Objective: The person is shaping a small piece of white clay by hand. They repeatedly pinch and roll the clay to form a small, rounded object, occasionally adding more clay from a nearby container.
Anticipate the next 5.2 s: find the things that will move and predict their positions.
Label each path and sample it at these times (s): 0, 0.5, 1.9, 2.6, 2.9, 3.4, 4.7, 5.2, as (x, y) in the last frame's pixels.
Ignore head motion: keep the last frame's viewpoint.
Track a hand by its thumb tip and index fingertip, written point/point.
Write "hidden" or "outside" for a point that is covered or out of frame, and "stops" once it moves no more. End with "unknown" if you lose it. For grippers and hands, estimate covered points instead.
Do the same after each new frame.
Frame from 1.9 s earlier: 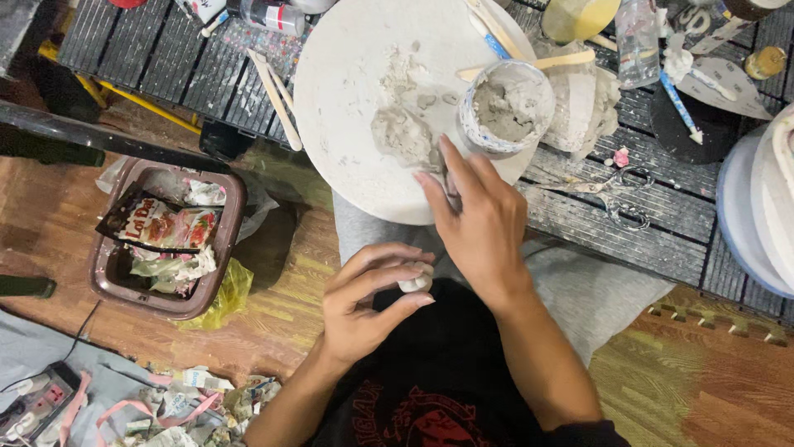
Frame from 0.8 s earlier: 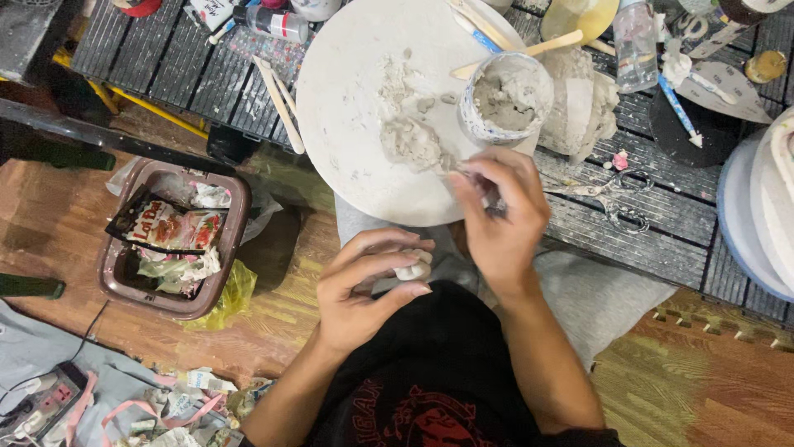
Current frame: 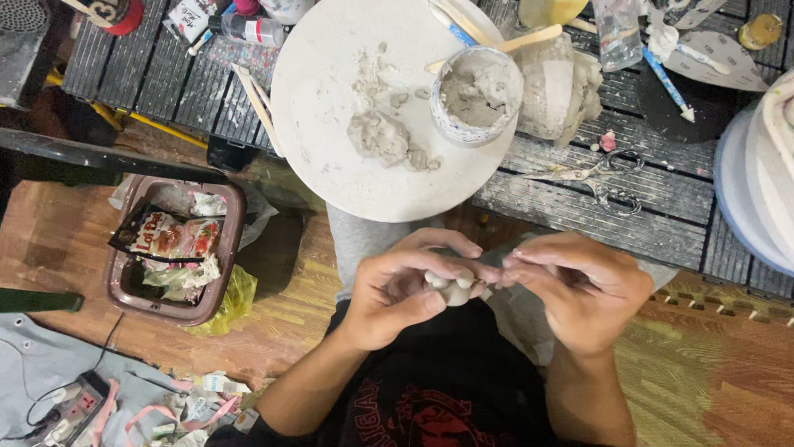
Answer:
small rounded white clay figurine: (454, 288) (467, 285) (475, 306) (476, 318) (473, 310) (467, 323) (465, 313) (459, 304)
tiny pinch of clay: (510, 263) (528, 254) (489, 300) (492, 311) (504, 312) (522, 313) (559, 336) (572, 319)
left hand: (439, 296)/(459, 271) (448, 276)/(470, 268) (492, 334)/(491, 288) (490, 348)/(484, 292) (485, 345)/(483, 289) (465, 356)/(471, 317) (458, 348)/(452, 294) (455, 338)/(449, 289)
right hand: (513, 259)/(528, 244) (538, 243)/(537, 231) (483, 315)/(504, 291) (490, 321)/(509, 300) (540, 308)/(545, 296) (529, 314)/(546, 295) (558, 358)/(565, 326) (581, 333)/(560, 312)

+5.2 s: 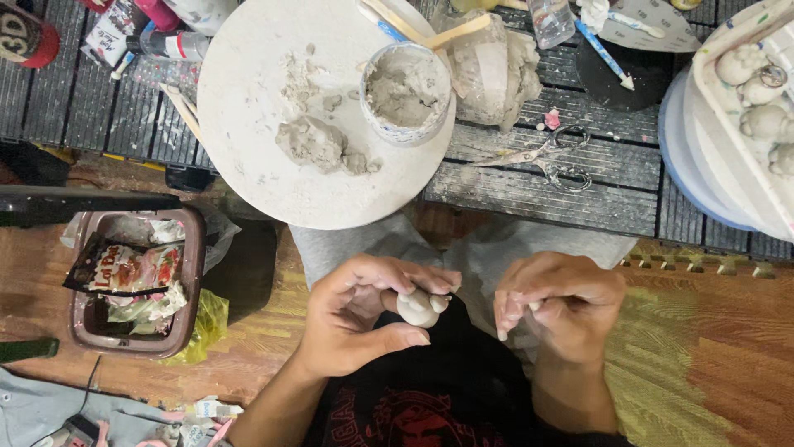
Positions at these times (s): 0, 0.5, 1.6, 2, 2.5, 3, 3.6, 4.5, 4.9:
small rounded white clay figurine: (421, 305) (419, 298) (451, 287) (464, 293) (451, 282) (459, 342) (456, 344) (460, 324) (464, 324)
tiny pinch of clay: (535, 304) (534, 304) (467, 288) hidden hidden hidden hidden hidden hidden
left hand: (420, 340)/(408, 291) (420, 329)/(411, 285) (435, 300)/(442, 264) (440, 304)/(452, 265) (435, 344)/(442, 262) (459, 359)/(463, 315) (452, 366)/(463, 335) (464, 344)/(466, 298) (462, 365)/(467, 297)
right hand: (544, 317)/(522, 298) (553, 310)/(533, 301) (467, 329)/(479, 311) (457, 342)/(478, 319) (450, 330)/(465, 314) (478, 374)/(500, 368) (460, 377)/(495, 367) (477, 385)/(516, 345) (482, 358)/(502, 301)

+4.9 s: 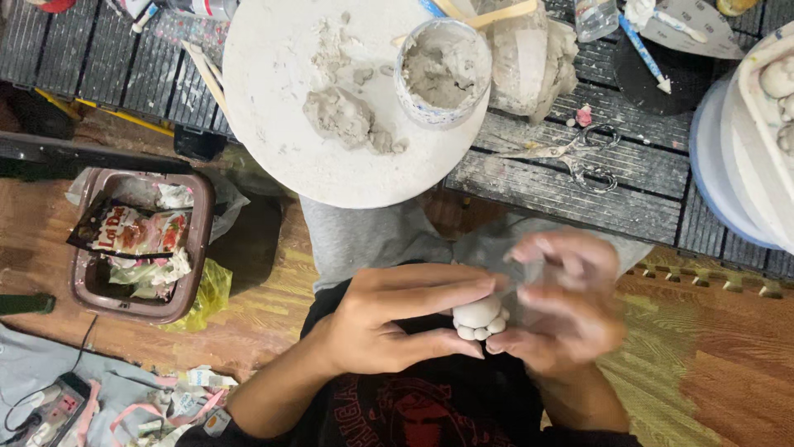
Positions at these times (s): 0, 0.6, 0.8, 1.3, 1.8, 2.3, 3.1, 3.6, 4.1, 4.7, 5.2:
small rounded white clay figurine: (478, 314) (467, 323) (467, 325) (474, 338) (478, 335) (465, 291) (469, 290) (477, 319) (470, 332) (476, 359) (467, 355)
left hand: (471, 355)/(484, 287) (469, 354)/(465, 299) (466, 352)/(466, 303) (472, 365)/(472, 319) (483, 372)/(479, 321) (473, 305)/(472, 284) (471, 333)/(473, 270) (470, 360)/(485, 305) (458, 371)/(477, 308) (464, 385)/(487, 335) (445, 390)/(470, 289)
right hand: (492, 349)/(517, 295) (474, 402)/(490, 356) (472, 408)/(489, 355) (484, 428)/(490, 376) (521, 421)/(518, 354) (485, 312)/(486, 291) (484, 315)/(484, 298) (474, 346)/(484, 290) (483, 356)/(528, 342) (484, 379)/(539, 385) (456, 364)/(477, 337)

